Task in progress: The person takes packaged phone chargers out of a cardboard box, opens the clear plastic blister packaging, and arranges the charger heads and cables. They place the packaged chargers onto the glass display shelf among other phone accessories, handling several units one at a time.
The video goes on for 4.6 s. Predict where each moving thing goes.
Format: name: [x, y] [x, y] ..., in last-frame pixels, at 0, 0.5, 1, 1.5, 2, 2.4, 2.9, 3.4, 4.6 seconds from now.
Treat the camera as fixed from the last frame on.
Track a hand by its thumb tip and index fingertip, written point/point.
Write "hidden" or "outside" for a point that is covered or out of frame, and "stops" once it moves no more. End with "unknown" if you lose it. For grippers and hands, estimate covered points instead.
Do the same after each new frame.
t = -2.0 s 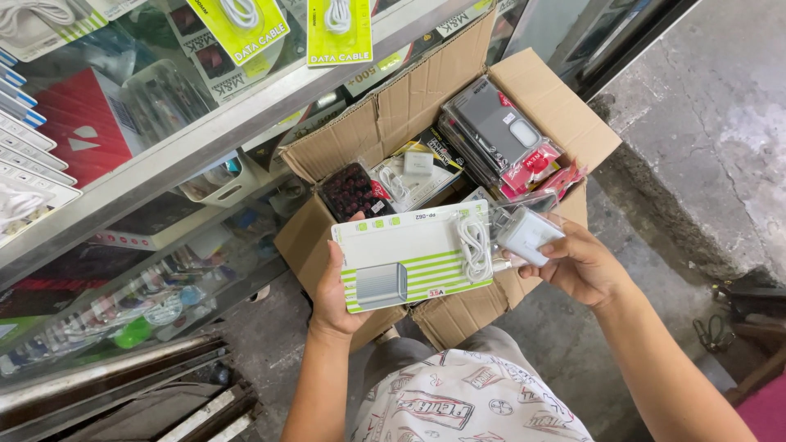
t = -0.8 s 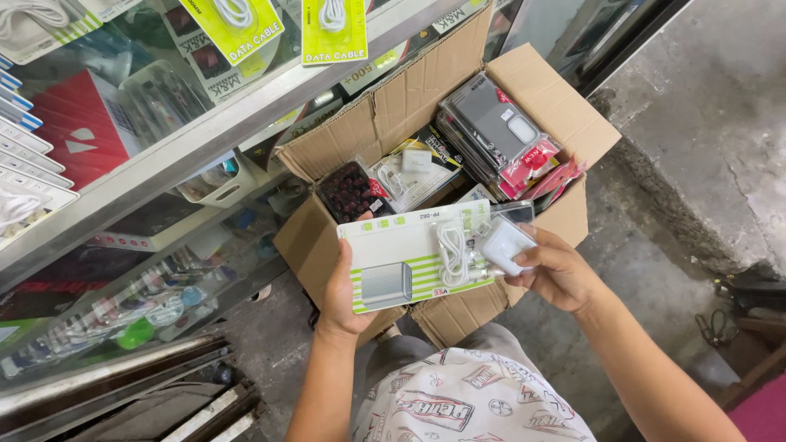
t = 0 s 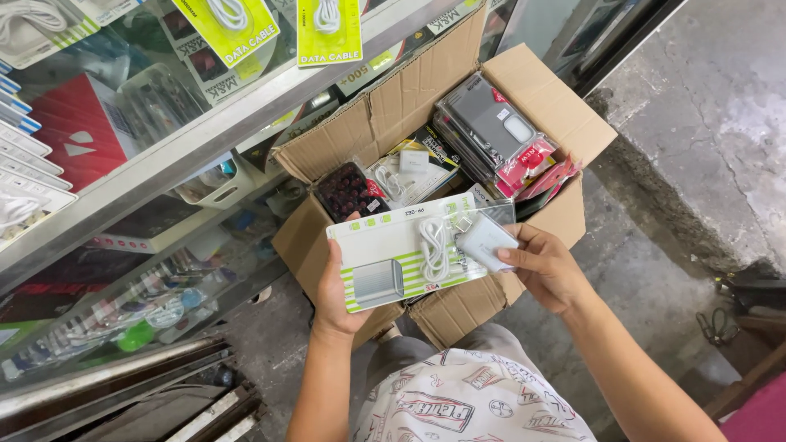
green-striped charger backing card: [408, 252] [426, 261] [429, 267] [423, 289] [410, 298] [396, 296] [392, 300] [420, 259] [477, 216]
clear blister with white charger and cable: [465, 244] [463, 257] [458, 265] [432, 294] [404, 304] [389, 302] [379, 304] [411, 264] [472, 224]
left hand: [330, 240]/[359, 215] [350, 241]/[380, 218] [356, 250]/[388, 226] [352, 265]/[385, 243] [347, 270]/[380, 248] [339, 266]/[373, 247] [354, 290]/[351, 265] [377, 264]/[373, 248] [459, 202]/[461, 199]
right hand: [505, 250]/[494, 236] [514, 248]/[500, 246] [505, 257]/[505, 238] [484, 288]/[472, 247] [453, 303]/[446, 271] [436, 303]/[431, 275] [434, 305]/[430, 285] [473, 262]/[464, 256] [515, 220]/[512, 194]

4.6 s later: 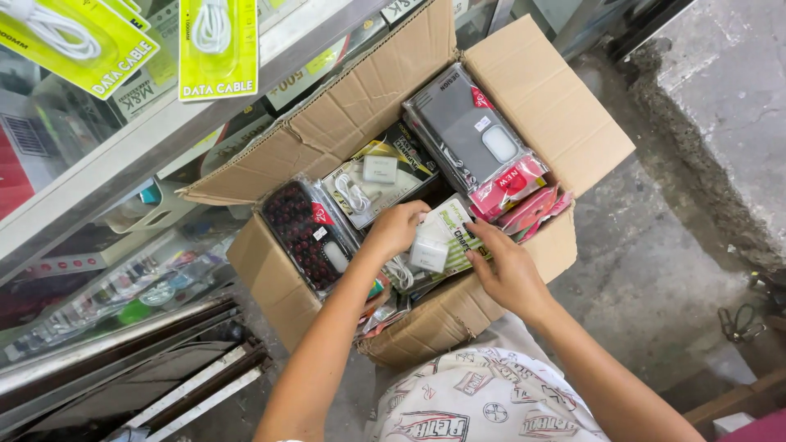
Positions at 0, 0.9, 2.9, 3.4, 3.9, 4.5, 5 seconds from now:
green-striped charger backing card: [427, 248] [437, 249] [357, 285] stops
clear blister with white charger and cable: [418, 259] [436, 253] [309, 327] stops
left hand: [423, 216]/[428, 210] [425, 219]/[432, 211] [162, 334]/[160, 312] [60, 331]/[45, 308] outside outside outside
right hand: [471, 254]/[472, 223] [475, 261]/[471, 249] unknown

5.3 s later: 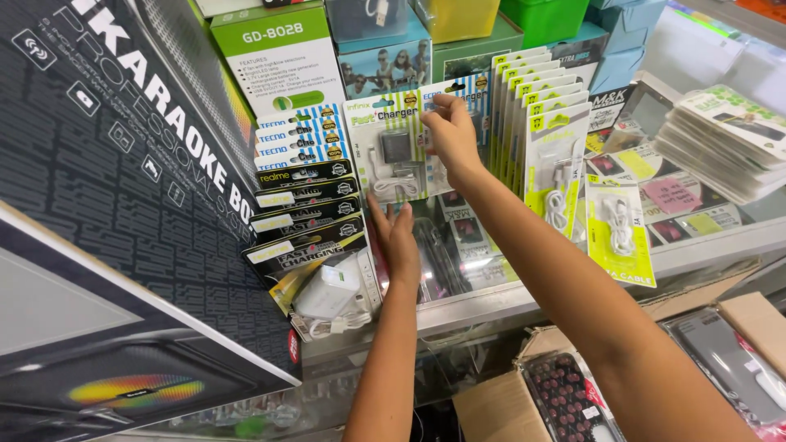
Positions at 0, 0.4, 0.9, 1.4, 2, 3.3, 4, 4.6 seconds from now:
green-striped charger backing card: [387, 147] [389, 155] [416, 157] [563, 242] outside outside outside outside
clear plastic blister tray: [392, 163] [393, 169] [416, 172] [527, 263] outside outside outside outside
dark gray charger head: [395, 147] [399, 155] [426, 161] [575, 263] outside hidden hidden outside
coiled white cable: [394, 188] [397, 190] [419, 192] [516, 307] outside hidden hidden outside
left hand: [406, 207]/[370, 192] [404, 208]/[377, 193] [395, 205]/[376, 190] [465, 307]/[415, 247] outside outside outside outside
right hand: [426, 115]/[434, 101] [413, 118]/[419, 114] [449, 126]/[454, 135] [599, 208]/[594, 215] outside outside outside outside

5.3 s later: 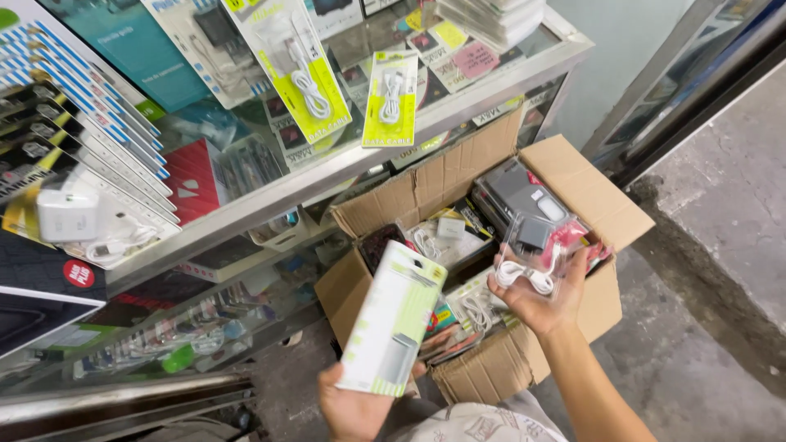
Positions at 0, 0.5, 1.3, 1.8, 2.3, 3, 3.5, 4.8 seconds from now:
green-striped charger backing card: [393, 318] [342, 319] [355, 323] [381, 306] [413, 286] [435, 277] [443, 286] [342, 310]
clear plastic blister tray: [532, 255] [479, 265] [418, 296] [432, 296] hidden hidden hidden [418, 296]
dark gray charger head: [532, 233] [484, 240] [415, 275] hidden hidden hidden hidden [413, 275]
coiled white cable: [524, 277] [476, 284] [420, 317] hidden hidden hidden hidden [424, 316]
left hand: [339, 365]/[388, 318] [282, 370]/[326, 317] [300, 366]/[342, 323] [321, 341]/[367, 304] [345, 315]/[399, 285] [368, 313]/[419, 276] [377, 321]/[433, 283] [316, 348]/[319, 333]
right hand: [586, 245]/[523, 245] [511, 253]/[492, 262] [428, 292]/[436, 279] [449, 279]/[457, 263] [490, 285]/[489, 303] [480, 305]/[486, 282] [466, 312]/[482, 276] [440, 280]/[441, 279]

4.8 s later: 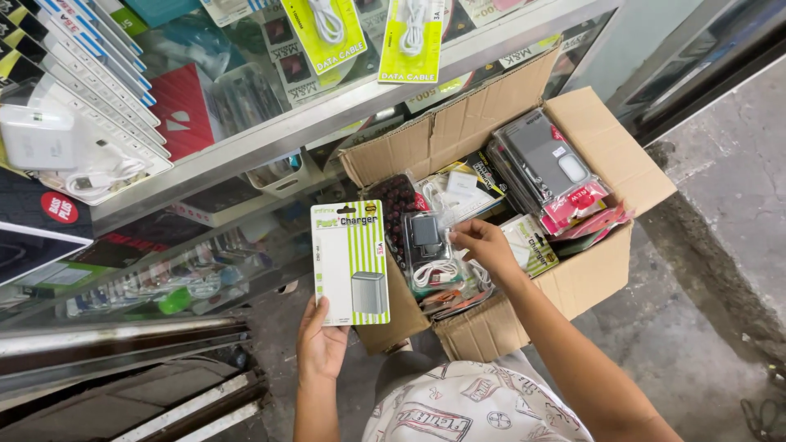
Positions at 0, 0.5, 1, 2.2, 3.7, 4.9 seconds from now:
green-striped charger backing card: [350, 263] [410, 241] [427, 237] stops
clear plastic blister tray: [430, 252] [502, 240] [491, 244] [457, 278] [458, 274] [448, 286]
dark gray charger head: [425, 231] [508, 215] [498, 221] [477, 254] [482, 253] [532, 224]
coiled white cable: [434, 273] [497, 260] [479, 266] [438, 292] [438, 288] [432, 289]
left hand: [322, 299]/[326, 284] [378, 260]/[381, 247] [407, 257]/[383, 236] [443, 277]/[442, 259] [447, 274]/[445, 259] [432, 271]/[437, 255]
right hand: [454, 237]/[454, 236] [539, 232]/[536, 232] [529, 246]/[530, 239] [473, 277]/[490, 242] [474, 271]/[499, 241] [544, 240]/[524, 231]

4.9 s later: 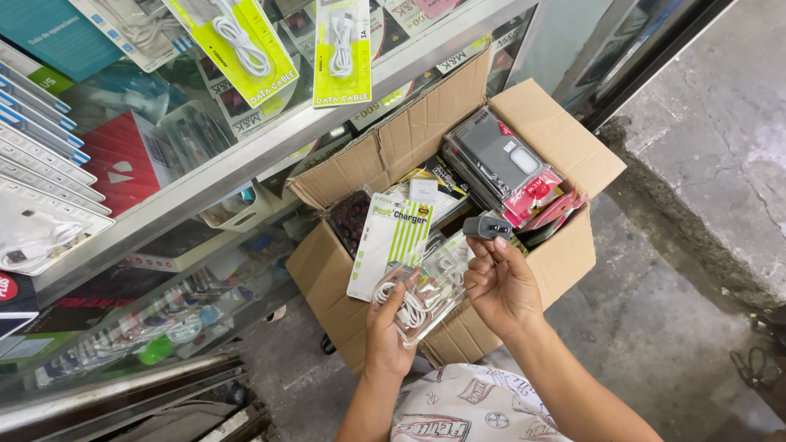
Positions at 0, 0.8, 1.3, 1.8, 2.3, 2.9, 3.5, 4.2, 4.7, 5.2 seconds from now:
clear plastic blister tray: [415, 300] [414, 298] [418, 290] [428, 292] [427, 290] [434, 304] [416, 275] [424, 280] [452, 281] [480, 273]
dark gray charger head: [488, 227] [462, 271] [475, 246] [453, 266] [448, 269] [449, 273] [419, 251] [431, 259] [454, 250] [473, 240]
coiled white cable: [400, 304] [402, 303] [401, 305] [410, 309] [409, 311] [419, 326] [402, 308] [411, 314] [484, 276] [541, 228]
left hand: [398, 287]/[402, 269] [399, 286]/[403, 270] [399, 287]/[404, 265] [411, 295]/[410, 274] [408, 295]/[412, 273] [362, 287]/[423, 270] [389, 287]/[405, 251] [404, 295]/[417, 261] [422, 283]/[442, 257] [446, 280]/[459, 245]
right hand: [500, 242]/[481, 235] [456, 286]/[489, 268] [467, 272]/[492, 238] [443, 284]/[474, 254] [456, 274]/[468, 243] [459, 267]/[452, 243] [413, 326]/[408, 311] [427, 335]/[423, 321] [488, 284]/[486, 276] [560, 225]/[545, 210]

